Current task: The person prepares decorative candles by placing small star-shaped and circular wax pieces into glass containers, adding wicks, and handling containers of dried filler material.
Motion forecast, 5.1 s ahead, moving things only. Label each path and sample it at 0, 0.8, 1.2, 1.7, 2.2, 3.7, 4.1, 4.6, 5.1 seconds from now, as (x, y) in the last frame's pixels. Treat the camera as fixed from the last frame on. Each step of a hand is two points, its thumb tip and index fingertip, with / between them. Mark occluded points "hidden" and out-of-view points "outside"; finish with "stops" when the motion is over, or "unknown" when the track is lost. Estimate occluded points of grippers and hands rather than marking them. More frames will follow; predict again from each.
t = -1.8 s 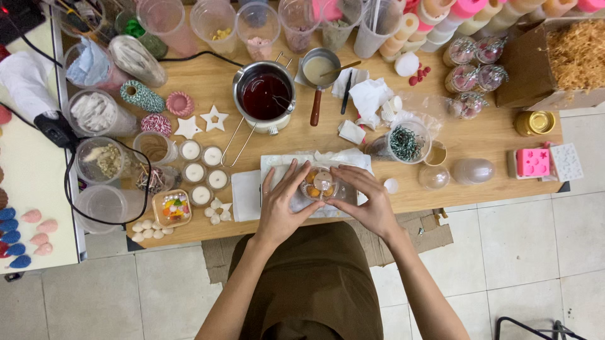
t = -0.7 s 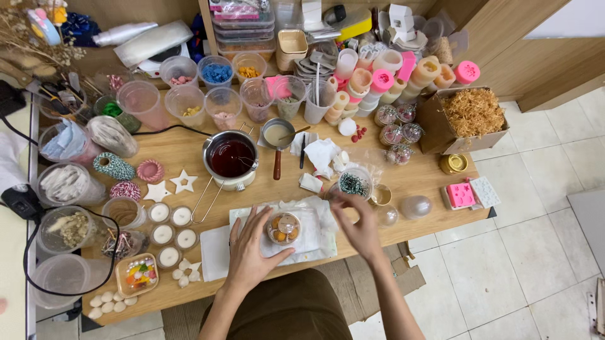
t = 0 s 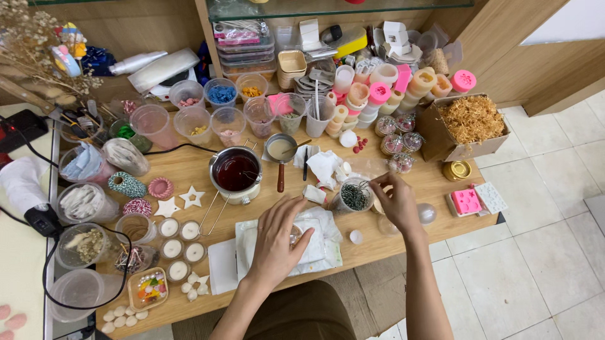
length of green and white twine: (364, 187) (405, 174) (406, 168) (255, 222) (230, 245) (229, 247) (235, 251) (249, 260) (279, 290)
left hand: (311, 230)/(301, 199) (366, 182)/(363, 180) (310, 154)/(314, 159) (141, 202)/(148, 209) (110, 242)/(117, 245) (115, 258)/(113, 263) (129, 270)/(136, 270) (139, 289)/(143, 297) (270, 251)/(276, 250)
right hand: (371, 185)/(374, 183) (459, 163)/(459, 156) (491, 176)/(491, 172) (354, 231)/(340, 223) (328, 240)/(316, 233) (331, 223)/(326, 222) (339, 226)/(332, 222) (351, 231)/(346, 227) (369, 280)/(372, 253)

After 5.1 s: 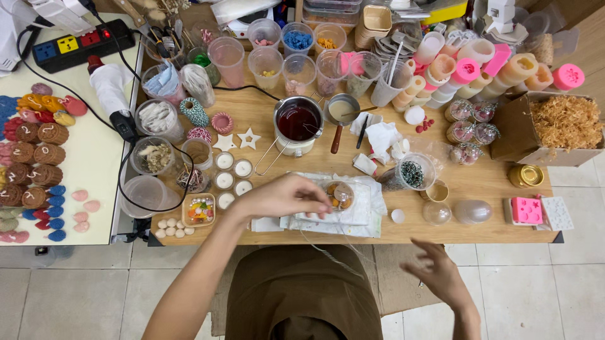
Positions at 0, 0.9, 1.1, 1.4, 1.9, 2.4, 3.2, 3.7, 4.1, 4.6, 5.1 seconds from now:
clear domed candle jar with orange wax pieces: (338, 196) (338, 196) (338, 196) (339, 198) (343, 203) (335, 223) (316, 236) (317, 246) (279, 198) (274, 189) (287, 205)
length of green and white twine: (323, 248) (352, 197) (352, 195) (319, 206) (326, 210) (334, 225) (323, 232) (320, 238) (289, 216) (282, 225) (285, 217)
left hand: (322, 210)/(327, 211) (344, 199)/(339, 188) (345, 201)/(335, 185) (340, 202)/(330, 171) (346, 205)/(345, 177) (340, 224)/(344, 198) (314, 235)/(319, 226) (314, 254)/(314, 233) (272, 198)/(276, 196) (264, 186)/(272, 183) (274, 200)/(283, 201)
right hand: (405, 265)/(414, 241) (366, 193)/(370, 193) (362, 193)/(367, 184) (339, 223)/(347, 173) (346, 225)/(343, 186) (344, 248)/(330, 201) (344, 241)/(336, 218) (316, 220)/(314, 214) (297, 226)/(299, 223) (294, 255)/(290, 247) (300, 228)/(293, 220)

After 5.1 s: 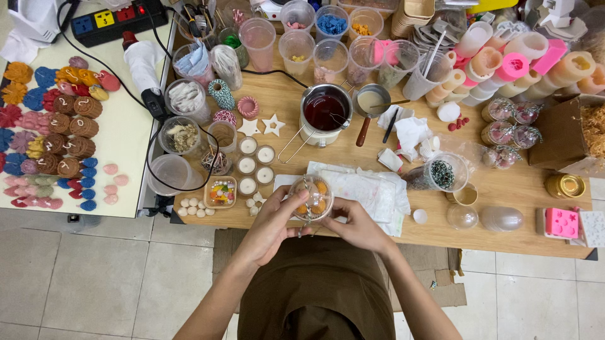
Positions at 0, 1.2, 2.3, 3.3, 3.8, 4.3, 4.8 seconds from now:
clear domed candle jar with orange wax pieces: (311, 197) (337, 212) (332, 190) (342, 221) (345, 225) (347, 232) (346, 235)
length of green and white twine: (308, 210) (343, 208) (331, 207) (348, 220) (352, 229) (355, 235) (354, 236)
left hand: (300, 193)/(308, 193) (344, 216)/(329, 195) (331, 189)/(334, 183) (343, 226)/(341, 210) (346, 231)/(343, 211) (346, 236)/(344, 221) (349, 246)/(347, 227)
right hand: (322, 221)/(315, 212) (355, 208)/(355, 222) (324, 225)/(339, 203) (341, 257)/(349, 201) (339, 255)/(341, 203) (341, 260)/(340, 210) (342, 265)/(338, 212)

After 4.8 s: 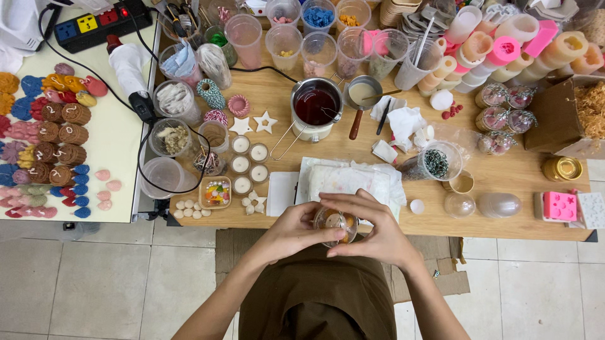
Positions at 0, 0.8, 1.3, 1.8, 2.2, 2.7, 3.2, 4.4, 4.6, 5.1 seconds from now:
clear domed candle jar with orange wax pieces: (336, 225) (300, 172) (310, 177) (314, 183) (317, 190) (320, 197) (333, 199) (343, 189) stops
length of green and white twine: (343, 225) (311, 192) (318, 196) (324, 201) (328, 205) (332, 206) (341, 204) (349, 187) (347, 187) (329, 182)
left hand: (338, 236)/(338, 217) (291, 169)/(302, 163) (300, 174)/(310, 163) (308, 179)/(319, 172) (313, 185)/(320, 186) (318, 192)/(321, 196) (334, 201)/(324, 186) (346, 194)/(337, 178) (345, 195)/(337, 178) (322, 180)/(323, 164)
right hand: (331, 255)/(325, 202) (333, 212)/(332, 195) (336, 203)/(338, 201) (341, 205)/(343, 204) (343, 202)/(345, 202) (346, 198)/(345, 207) (345, 202)/(347, 202) (368, 192)/(370, 180) (346, 220)/(352, 172) (339, 206)/(345, 174)

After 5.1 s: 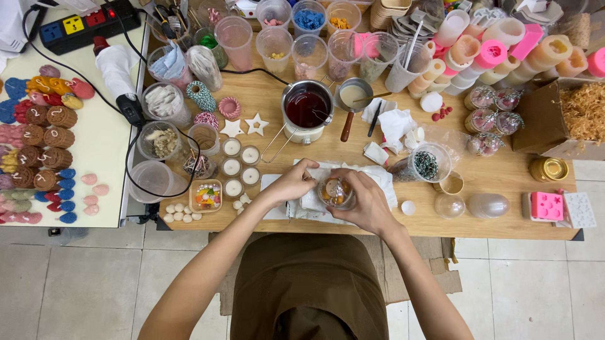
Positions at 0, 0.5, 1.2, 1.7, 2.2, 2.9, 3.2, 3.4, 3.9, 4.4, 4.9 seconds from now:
length of green and white twine: (321, 185) (318, 184) (320, 185) (339, 196) (361, 200) (362, 181) (359, 179) (354, 182) (356, 187) (354, 187) (343, 189)
left hand: (315, 184)/(316, 167) (311, 183)/(315, 170) (314, 184)/(302, 178) (299, 162)/(290, 172) (343, 182)/(346, 170) (354, 173)/(362, 172) (348, 162)/(347, 160) (351, 175)/(346, 169) (346, 191)/(349, 187) (323, 194)/(318, 191) (290, 192)/(283, 191)
right hand: (331, 210)/(336, 177) (331, 211)/(329, 180) (333, 216)/(331, 175) (390, 202)/(385, 185) (386, 196)/(384, 184) (365, 179)/(359, 159) (371, 181)/(370, 174) (365, 191)/(367, 180) (360, 187)/(352, 178) (390, 193)/(388, 192) (401, 196)/(400, 198)

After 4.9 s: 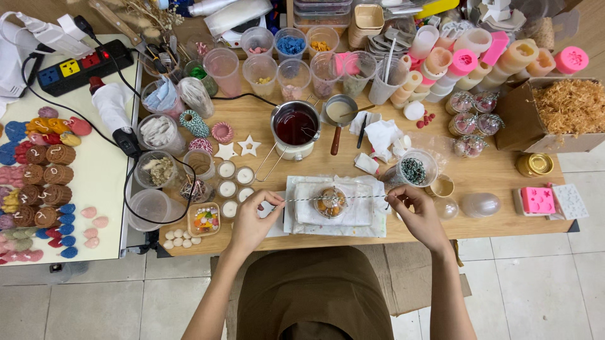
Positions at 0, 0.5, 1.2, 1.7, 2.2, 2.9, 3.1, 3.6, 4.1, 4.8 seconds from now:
left hand: (282, 206)/(276, 205) (286, 215)/(278, 213) (317, 214)/(309, 201) (323, 205)/(323, 202) (324, 195)/(330, 190) (328, 194)/(329, 191) (330, 194)/(328, 190) (334, 202)/(335, 197) (332, 199)/(334, 196) (335, 205)/(334, 202)
right hand: (389, 199)/(388, 201) (376, 204)/(378, 202) (350, 208)/(349, 193) (351, 200)/(348, 196) (346, 191)/(343, 186) (349, 191)/(345, 186) (343, 192)/(340, 185) (336, 195)/(329, 185) (339, 196)/(339, 194) (345, 208)/(348, 200)

